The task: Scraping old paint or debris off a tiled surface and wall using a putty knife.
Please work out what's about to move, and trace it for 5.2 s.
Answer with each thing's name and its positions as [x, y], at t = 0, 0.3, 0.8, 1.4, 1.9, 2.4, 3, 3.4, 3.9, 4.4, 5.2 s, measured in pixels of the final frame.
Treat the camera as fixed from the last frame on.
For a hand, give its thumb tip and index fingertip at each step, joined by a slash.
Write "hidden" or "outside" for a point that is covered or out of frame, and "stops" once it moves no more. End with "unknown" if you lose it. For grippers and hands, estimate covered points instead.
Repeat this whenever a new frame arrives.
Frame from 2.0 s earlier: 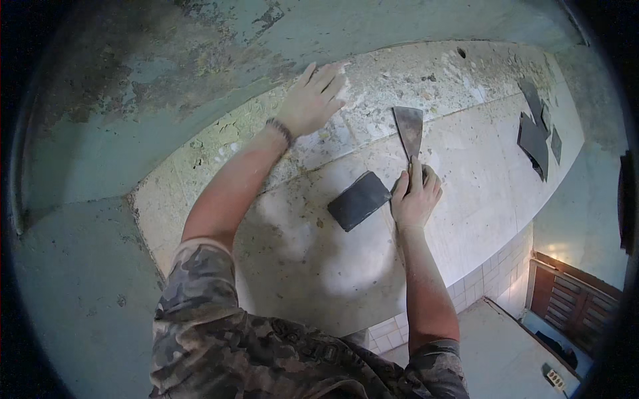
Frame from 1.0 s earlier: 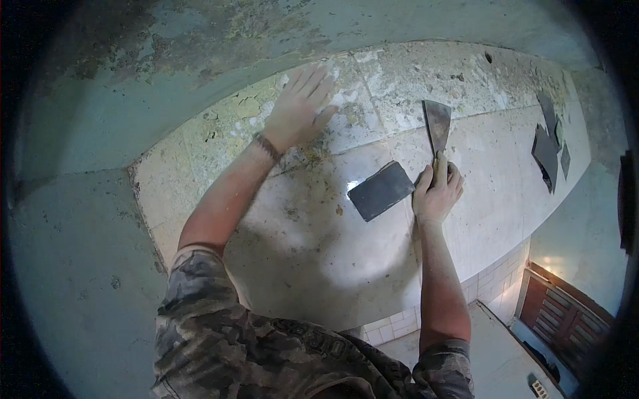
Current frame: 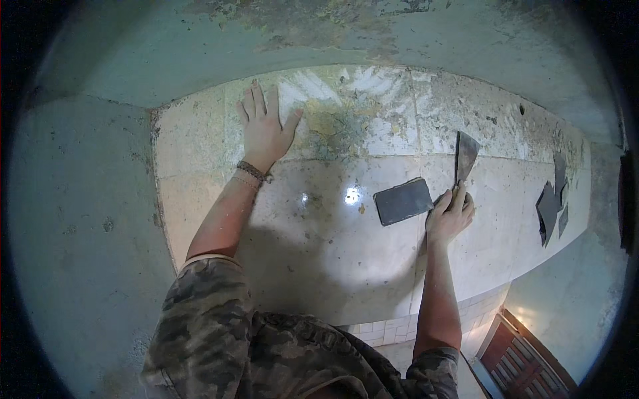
putty knife with wooden handle: [462, 171] [467, 171] [394, 77] [381, 70] [361, 64] [374, 61] [392, 58] [390, 62] [387, 57] [375, 65] [405, 77]
right hand: [450, 192]/[462, 181] [456, 195]/[467, 186] [417, 88]/[413, 80] [400, 84]/[400, 73] [355, 63]/[364, 58] [422, 60]/[386, 63] [433, 87]/[406, 92] [436, 94]/[404, 83] [426, 91]/[401, 93] [406, 83]/[386, 87] [421, 91]/[419, 86]

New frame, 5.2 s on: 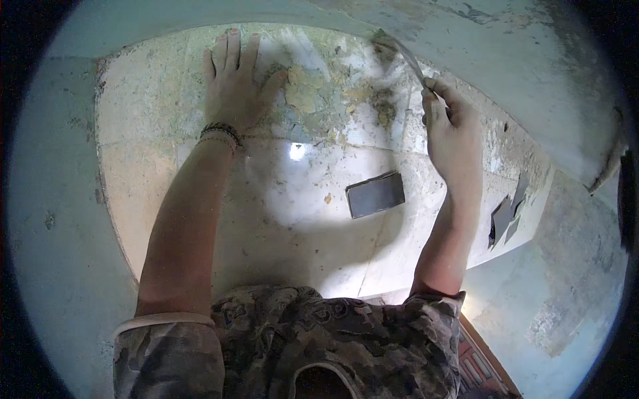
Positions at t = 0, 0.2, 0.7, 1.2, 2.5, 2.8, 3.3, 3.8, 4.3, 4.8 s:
putty knife with wooden handle: [418, 74] [410, 67] [402, 70] [407, 65] [405, 68] [411, 60] [427, 65] [411, 83] [430, 80] [434, 83]
right hand: [433, 98]/[428, 87] [428, 97]/[422, 86] [410, 88]/[405, 78] [411, 81]/[409, 79] [404, 84]/[406, 82] [416, 69]/[415, 68] [438, 74]/[438, 73] [410, 77]/[402, 85] [443, 75]/[445, 82] [441, 75]/[434, 73]

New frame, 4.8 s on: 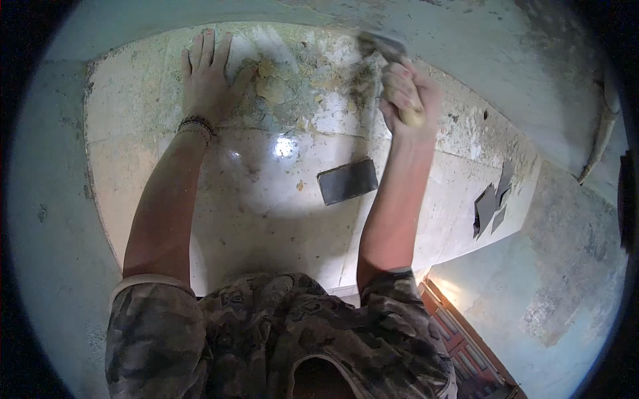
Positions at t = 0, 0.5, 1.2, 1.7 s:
putty knife with wooden handle: [397, 68] [416, 74] [393, 52] [382, 41]
right hand: [405, 60]/[397, 58] [419, 68]/[409, 62] [392, 53]/[359, 56] [374, 47]/[353, 50]

